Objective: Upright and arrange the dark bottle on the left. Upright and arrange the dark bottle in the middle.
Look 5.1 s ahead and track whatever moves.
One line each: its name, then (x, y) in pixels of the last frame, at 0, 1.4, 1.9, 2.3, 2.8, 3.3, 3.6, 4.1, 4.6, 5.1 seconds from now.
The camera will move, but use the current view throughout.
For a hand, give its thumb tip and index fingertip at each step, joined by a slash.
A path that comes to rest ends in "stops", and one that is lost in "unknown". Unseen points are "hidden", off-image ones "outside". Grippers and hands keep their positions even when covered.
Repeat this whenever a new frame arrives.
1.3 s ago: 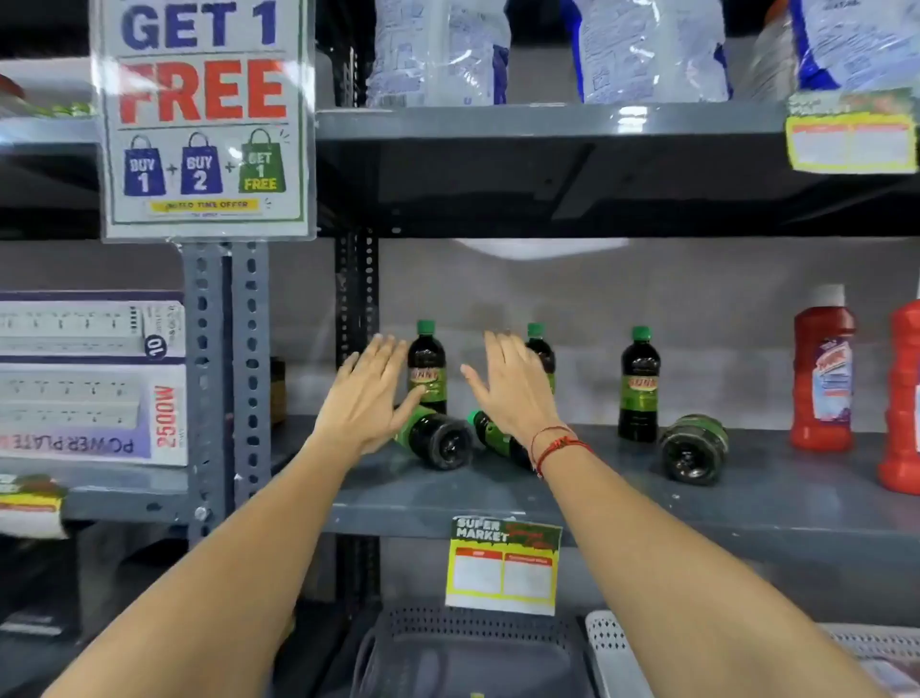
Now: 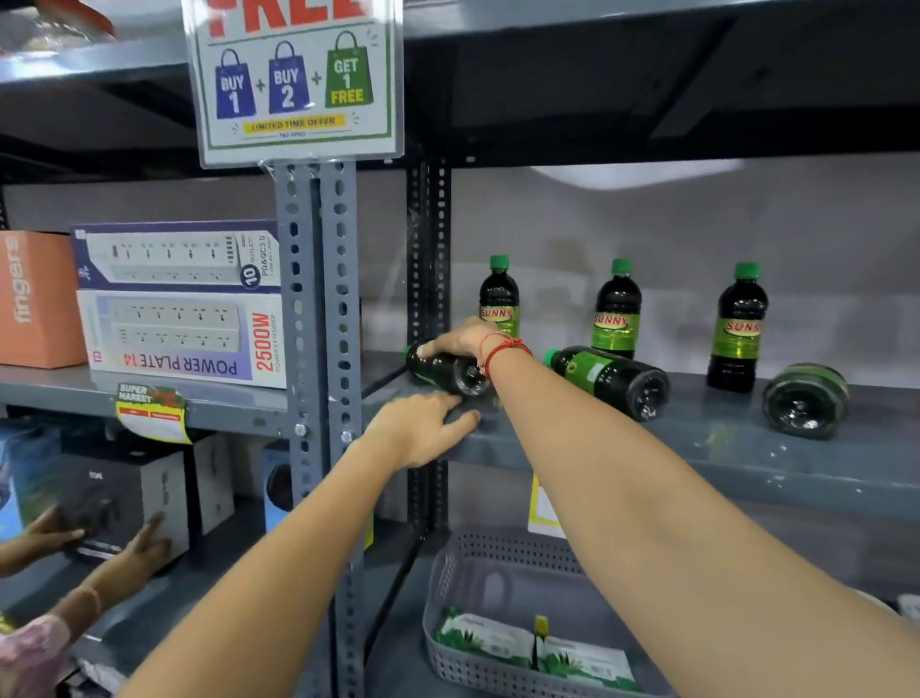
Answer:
dark Sunny bottle with green cap: (447, 370) (480, 325) (479, 324) (482, 324) (472, 328) (460, 333) stops
dark Sunny bottle with green cap: (609, 380) (609, 380) (609, 380) (609, 380) (609, 380) (609, 380) (609, 380) (609, 380) (607, 377) (622, 335)
left hand: (475, 413)/(459, 403) (456, 403)/(459, 398) (455, 405)/(460, 401) (457, 406)/(455, 408) (426, 408)/(419, 435) (422, 408)/(418, 433) (421, 410)/(416, 437) (526, 395)/(517, 367) (576, 409)/(556, 421) (576, 412)/(558, 424)
right hand: (414, 347)/(454, 345) (447, 357)/(482, 333) (453, 362)/(467, 345) (444, 363)/(469, 346) (432, 375)/(471, 354) (423, 385)/(460, 362) (423, 389)/(472, 362) (513, 310)/(552, 314) (578, 362)/(613, 360) (579, 351)/(623, 338)

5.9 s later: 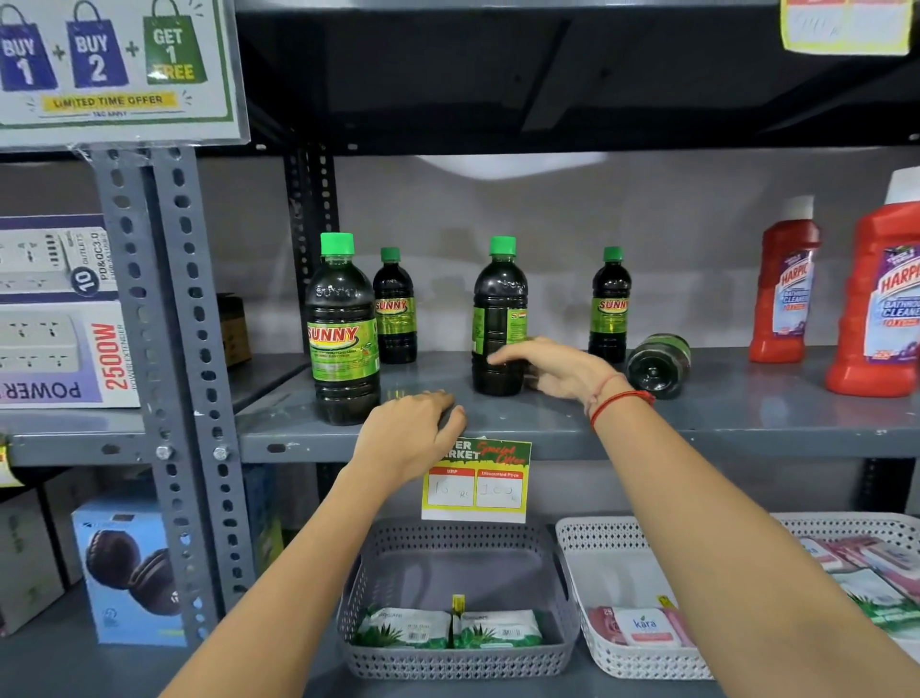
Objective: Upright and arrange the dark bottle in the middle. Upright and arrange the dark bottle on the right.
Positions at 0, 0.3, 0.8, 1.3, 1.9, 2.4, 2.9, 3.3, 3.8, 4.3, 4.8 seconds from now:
dark Sunny bottle with green cap: (500, 322) (496, 320) (497, 321) (498, 322) (520, 330) (530, 331) stops
dark Sunny bottle with green cap: (658, 364) (658, 364) (658, 364) (658, 364) (658, 364) (658, 364) (658, 364) (656, 365) (623, 298) (615, 319) (613, 322)
left hand: (460, 403)/(445, 421) (459, 401)/(449, 409) (458, 402)/(452, 402) (456, 403)/(448, 408) (458, 405)/(447, 406) (458, 405)/(447, 402) (477, 397)/(471, 390) (476, 394)/(474, 396) (478, 396)/(478, 391) (477, 395)/(475, 395) (477, 395)/(473, 399)
right hand: (484, 367)/(482, 352) (462, 365)/(484, 349) (448, 373)/(496, 349) (454, 355)/(488, 339) (476, 377)/(527, 354) (487, 382)/(541, 361) (618, 296)/(647, 307) (626, 340)/(640, 355) (596, 313)/(635, 289) (597, 350)/(602, 329) (608, 357)/(603, 336)

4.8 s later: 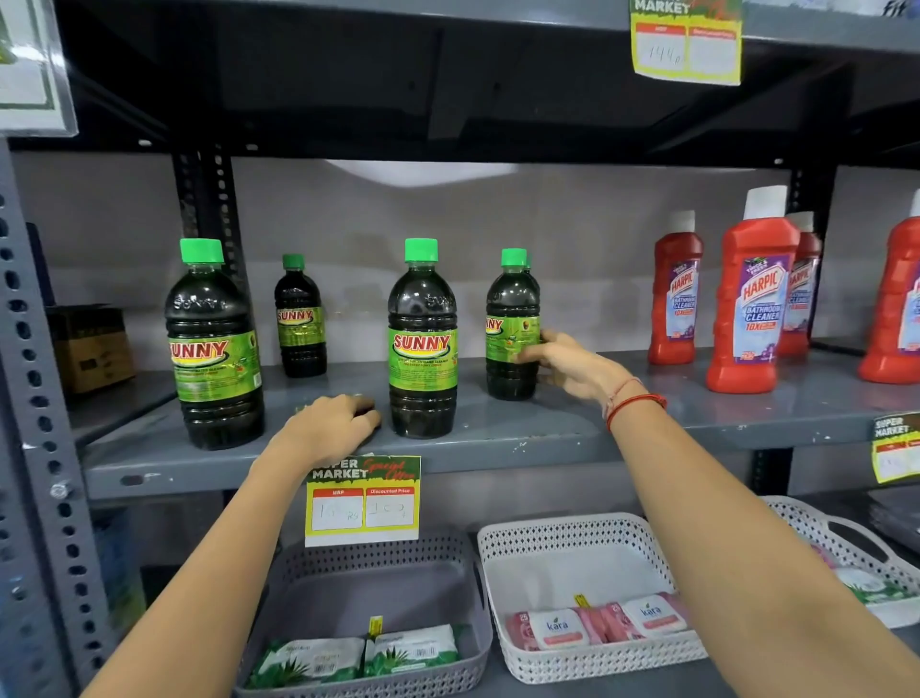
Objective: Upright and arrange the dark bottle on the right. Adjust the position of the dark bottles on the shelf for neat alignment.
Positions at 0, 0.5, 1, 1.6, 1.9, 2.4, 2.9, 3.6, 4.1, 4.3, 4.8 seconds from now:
dark Sunny bottle with green cap: (512, 328) (518, 327) (525, 329) (531, 329) (540, 331) (561, 332) (580, 338) (576, 339) (595, 339) (598, 338) (604, 339)
left hand: (375, 407)/(375, 411) (374, 408)/(375, 409) (373, 406)/(377, 394) (374, 406)/(378, 398) (370, 404)/(377, 396) (371, 403)/(378, 395) (372, 405)/(377, 397) (574, 420)/(562, 376) (595, 415)/(583, 384) (595, 414)/(580, 379) (387, 379)/(368, 354)
right hand: (510, 362)/(505, 342) (511, 360)/(505, 343) (510, 374)/(521, 345) (498, 370)/(526, 351) (514, 368)/(553, 347) (521, 384)/(534, 366) (545, 398)/(563, 373) (577, 352)/(592, 338) (595, 357)/(596, 345) (598, 358)/(598, 347) (470, 381)/(495, 347)

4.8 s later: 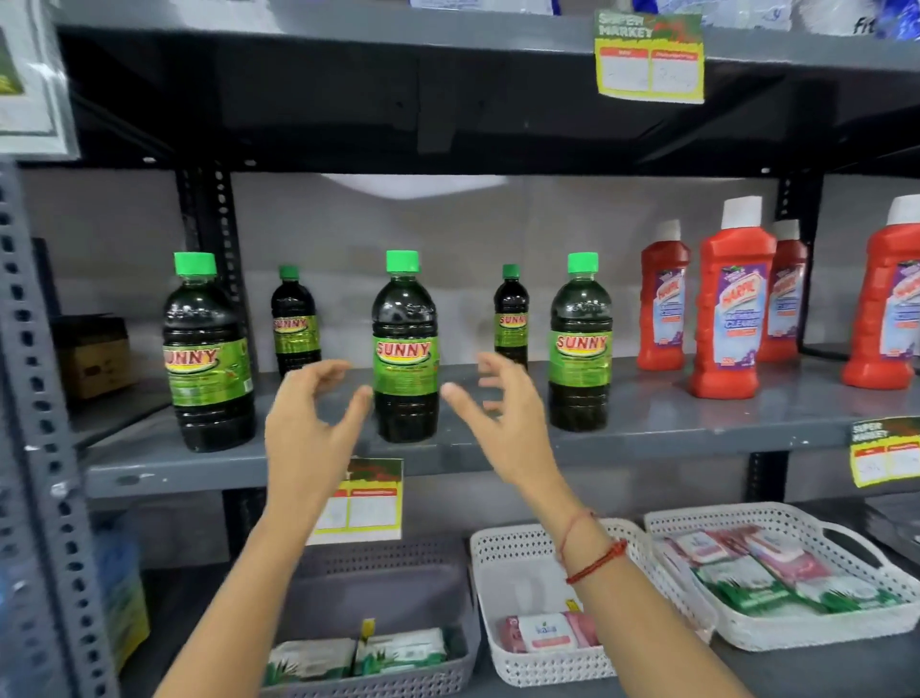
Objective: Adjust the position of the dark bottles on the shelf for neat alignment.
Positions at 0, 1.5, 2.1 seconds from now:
left hand: (365, 386)/(348, 362) (206, 440)/(212, 408) (197, 426)/(170, 387)
right hand: (446, 387)/(473, 355) (176, 386)/(223, 366) (210, 375)/(237, 365)

